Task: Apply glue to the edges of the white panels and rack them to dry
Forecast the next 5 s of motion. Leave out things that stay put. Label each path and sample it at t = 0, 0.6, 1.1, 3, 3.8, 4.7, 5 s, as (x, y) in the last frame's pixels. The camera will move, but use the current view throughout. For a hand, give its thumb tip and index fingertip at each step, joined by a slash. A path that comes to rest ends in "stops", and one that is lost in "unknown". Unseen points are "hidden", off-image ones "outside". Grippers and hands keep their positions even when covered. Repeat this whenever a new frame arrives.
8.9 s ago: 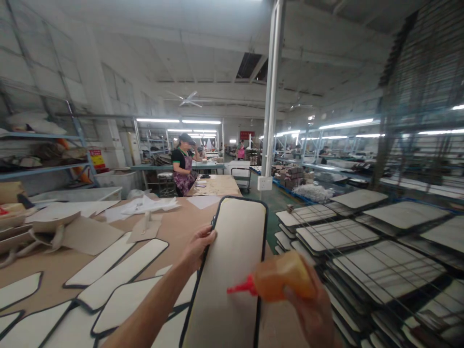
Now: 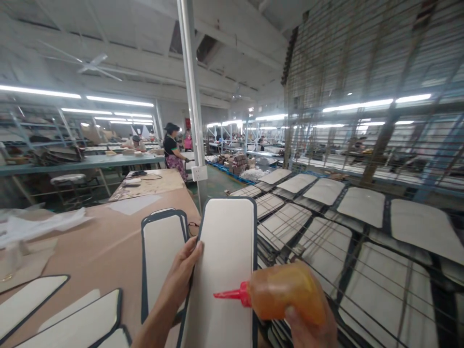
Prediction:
amber glue bottle with red nozzle: (283, 292) (302, 261) (322, 241) (351, 263) (313, 251) (323, 252) (320, 249)
white panel with dark border: (223, 280) (219, 291) (281, 294) (252, 330) hidden hidden outside
left hand: (208, 241)/(210, 235) (205, 248)/(203, 244) (254, 267)/(250, 260) (228, 305)/(235, 296) outside/(228, 336) (188, 343)/(216, 321) (178, 313)/(202, 299)
right hand: (289, 295)/(302, 268) (315, 259)/(300, 251) (338, 242)/(330, 234) (371, 266)/(356, 251) (330, 257)/(298, 217) (337, 256)/(316, 218) (325, 251)/(319, 219)

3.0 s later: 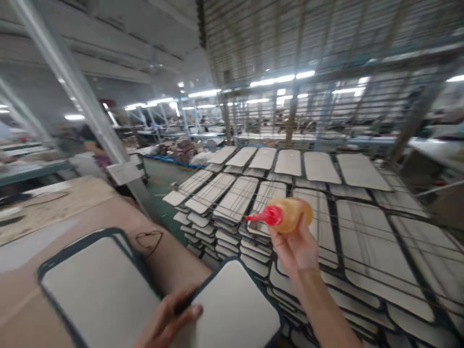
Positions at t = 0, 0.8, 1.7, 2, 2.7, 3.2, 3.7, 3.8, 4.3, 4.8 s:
amber glue bottle with red nozzle: (288, 215) (258, 221) (266, 218) (264, 215) (251, 232) (245, 236) (247, 235) (248, 234) (241, 236) (229, 245)
white panel with dark border: (221, 324) hidden hidden outside outside outside outside outside outside outside
left hand: (196, 310)/(203, 294) outside outside outside/(148, 343) outside/(120, 332) outside/(98, 311) (69, 333)/(100, 285) (75, 326)/(102, 280) (82, 318)/(105, 276) (80, 310)/(99, 277)
right hand: (300, 212)/(289, 202) (271, 222)/(241, 192) (276, 218)/(256, 187) (268, 216)/(260, 187) (255, 233)/(245, 198) (248, 239)/(242, 203) unknown

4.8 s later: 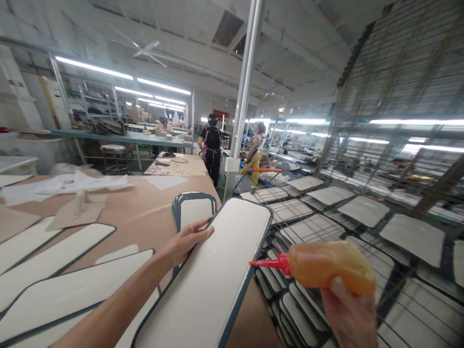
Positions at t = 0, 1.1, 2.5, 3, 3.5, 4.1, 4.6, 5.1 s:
amber glue bottle with red nozzle: (326, 267) (329, 279) (323, 305) (287, 274) (262, 287) (269, 282) (277, 297) (310, 238)
white panel with dark border: (214, 273) (224, 266) (208, 243) (190, 234) (204, 241) (229, 252) (184, 269) (178, 291)
left hand: (215, 230)/(216, 219) (225, 217)/(221, 208) (191, 219)/(186, 215) (168, 223)/(174, 222) unknown
right hand: (329, 269)/(342, 249) (334, 285)/(339, 254) (319, 316)/(337, 286) (301, 282)/(286, 267) (274, 294)/(262, 278) (282, 282)/(267, 269) (282, 292)/(265, 278) (325, 238)/(314, 223)

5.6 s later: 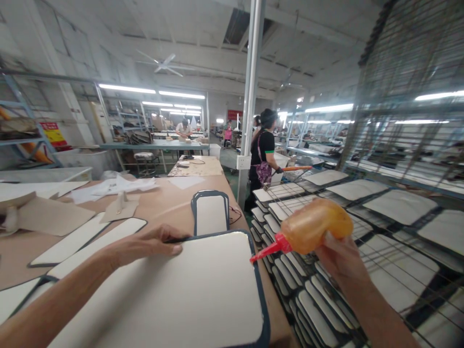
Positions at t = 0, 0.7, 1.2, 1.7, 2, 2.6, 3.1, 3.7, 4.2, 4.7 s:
amber glue bottle with red nozzle: (313, 227) (315, 242) (314, 249) (315, 257) (310, 258) (297, 256) (288, 258) (289, 265) (286, 274) (277, 229)
white panel with dark border: (178, 295) (169, 295) (166, 284) (171, 274) (179, 270) (183, 271) (189, 268) (205, 254) (210, 248) (207, 254)
left hand: (187, 251)/(193, 255) (177, 249)/(192, 250) (171, 246)/(186, 243) (174, 244)/(187, 240) (180, 244)/(192, 238) (184, 242)/(195, 237) (192, 233)/(199, 233) (204, 222)/(208, 222) (209, 217)/(208, 219) (205, 220)/(203, 220)
right hand: (321, 229)/(316, 207) (321, 246)/(322, 215) (317, 252)/(327, 225) (315, 262)/(334, 241) (308, 261)/(326, 246) (294, 259)/(312, 241) (287, 261)/(304, 240) (289, 270)/(305, 243) (287, 283)/(298, 256) (279, 234)/(287, 219)

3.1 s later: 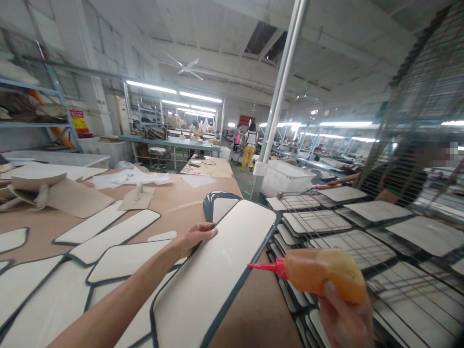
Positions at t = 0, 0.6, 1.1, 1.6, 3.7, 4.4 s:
amber glue bottle with red nozzle: (321, 273) (321, 280) (317, 288) (311, 240) (313, 288) (375, 253)
white panel with dark border: (216, 268) (231, 255) (235, 250) (231, 256) (222, 256) (224, 270)
left hand: (221, 233)/(224, 233) (233, 224)/(232, 224) (236, 220)/(232, 220) (232, 222)/(226, 222) (209, 243)/(215, 233) (203, 260)/(218, 240)
right hand: (323, 275)/(337, 256) (325, 285)/(337, 259) (321, 299)/(329, 272) (315, 246)/(320, 232) (328, 294)/(320, 267) (383, 255)/(390, 231)

